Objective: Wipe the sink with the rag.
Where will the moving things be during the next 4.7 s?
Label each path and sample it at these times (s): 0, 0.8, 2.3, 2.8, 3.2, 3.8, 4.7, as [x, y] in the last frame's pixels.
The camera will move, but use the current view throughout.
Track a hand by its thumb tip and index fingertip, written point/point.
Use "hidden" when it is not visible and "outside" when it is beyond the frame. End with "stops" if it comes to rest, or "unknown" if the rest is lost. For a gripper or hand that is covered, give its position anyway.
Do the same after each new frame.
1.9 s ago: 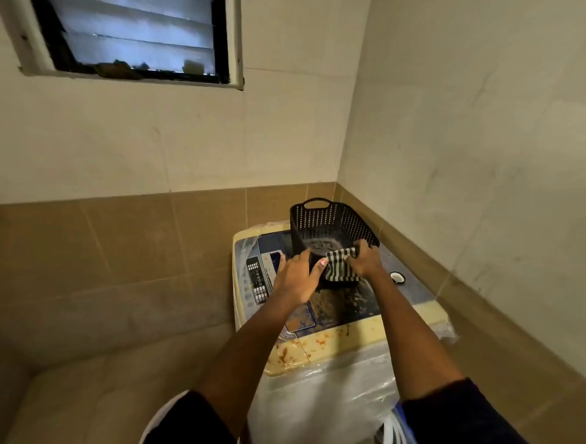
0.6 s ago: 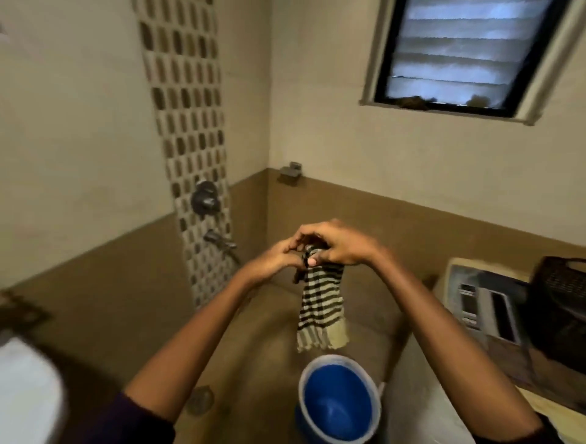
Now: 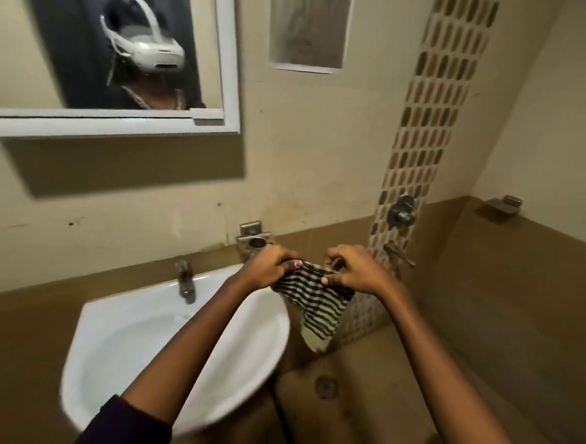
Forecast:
checkered cloth rag: [316, 299] [228, 297] [261, 307] [238, 278] [211, 284] [160, 295] [151, 415]
left hand: [297, 262]/[300, 265] [228, 269]/[240, 267] [234, 291]/[245, 291] [206, 295]/[216, 290] [136, 288]/[144, 287] [72, 324]/[70, 319] [80, 356]/[73, 339]
right hand: [322, 280]/[327, 269] [256, 282]/[249, 269] [262, 315]/[274, 295] [234, 280]/[245, 278] [194, 290]/[194, 277] [150, 299]/[154, 283] [152, 434]/[139, 417]

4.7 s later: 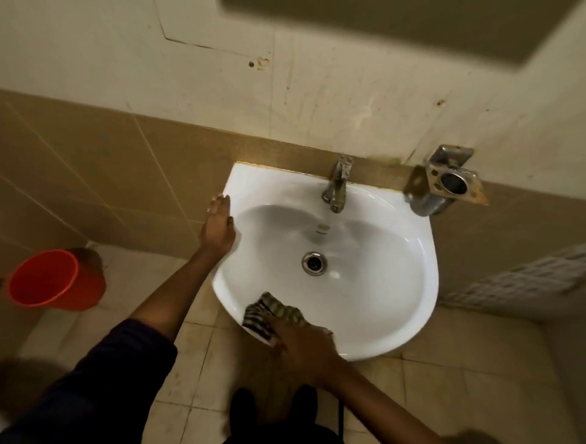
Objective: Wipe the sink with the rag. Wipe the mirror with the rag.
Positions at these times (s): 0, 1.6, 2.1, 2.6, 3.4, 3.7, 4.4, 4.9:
checkered cloth rag: [275, 318] [339, 286] [283, 242] [274, 250] [309, 334] [370, 268] [381, 223] [400, 222]
left hand: [227, 219]/[224, 198] [232, 214]/[229, 195] [238, 210]/[231, 194] [240, 211]/[231, 195] [238, 216]/[232, 199] [301, 216]/[307, 219] [369, 204]/[389, 170] [378, 179]/[394, 165]
right hand: [273, 338]/[264, 311] [340, 304]/[330, 279] [267, 254]/[287, 229] [263, 266]/[272, 242] [327, 334]/[315, 328] [401, 274]/[383, 269] [386, 220]/[385, 204] [410, 222]/[413, 216]

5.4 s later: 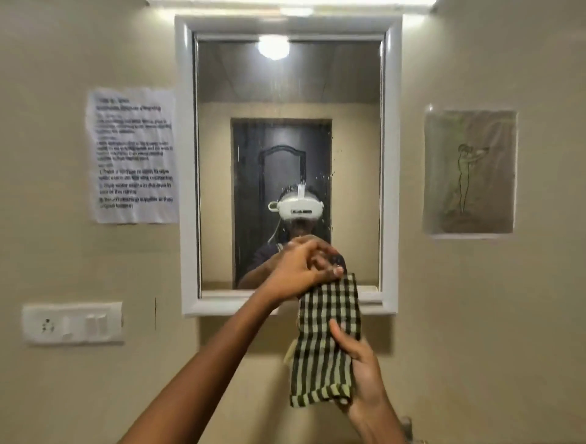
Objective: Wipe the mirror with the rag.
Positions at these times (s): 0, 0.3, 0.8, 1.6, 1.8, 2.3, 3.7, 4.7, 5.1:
checkered cloth rag: [324, 341] [363, 134] [378, 44] [232, 56] [293, 58] [363, 107] [241, 198] [326, 135] [309, 212]
left hand: [339, 270]/[336, 254] [248, 84]/[246, 74] [172, 73]/[171, 63] [155, 62]/[151, 52] [159, 65]/[157, 55] [159, 65]/[165, 58] [183, 98]/[174, 76] stops
right hand: [324, 324]/[309, 310] [356, 124]/[373, 117] [343, 24]/[380, 3] [206, 68]/[204, 31] [271, 63]/[274, 26] [342, 93]/[369, 67] [234, 215]/[210, 201] [312, 149]/[299, 123] [293, 234]/[273, 211]

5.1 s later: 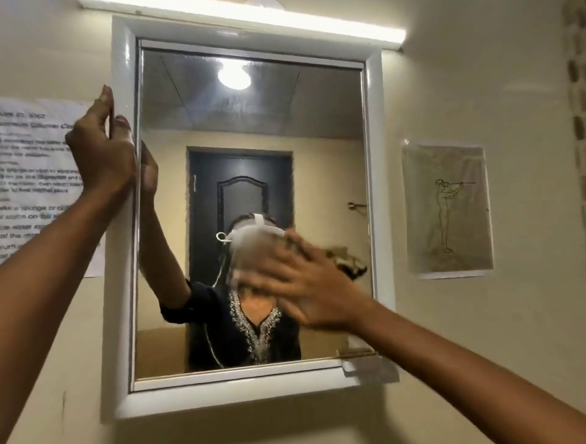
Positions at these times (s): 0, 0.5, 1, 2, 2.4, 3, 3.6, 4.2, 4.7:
checkered cloth rag: [288, 261] [348, 87] [365, 290] [158, 355] [274, 260] [326, 290] [253, 227] [183, 159] [279, 319]
left hand: [117, 113]/[101, 86] [96, 121]/[80, 94] [120, 120]/[101, 106] [118, 120]/[104, 93] [116, 116]/[110, 94] [111, 115]/[98, 101] [110, 112]/[106, 92] [79, 93]/[103, 94] [125, 259]/[120, 223]
right hand: [269, 291]/[241, 262] [329, 94]/[323, 67] [346, 306]/[339, 266] [144, 363]/[119, 351] [253, 259]/[268, 222] [316, 294]/[306, 253] [243, 241]/[215, 202] [135, 183]/[115, 134] [274, 322]/[236, 316]

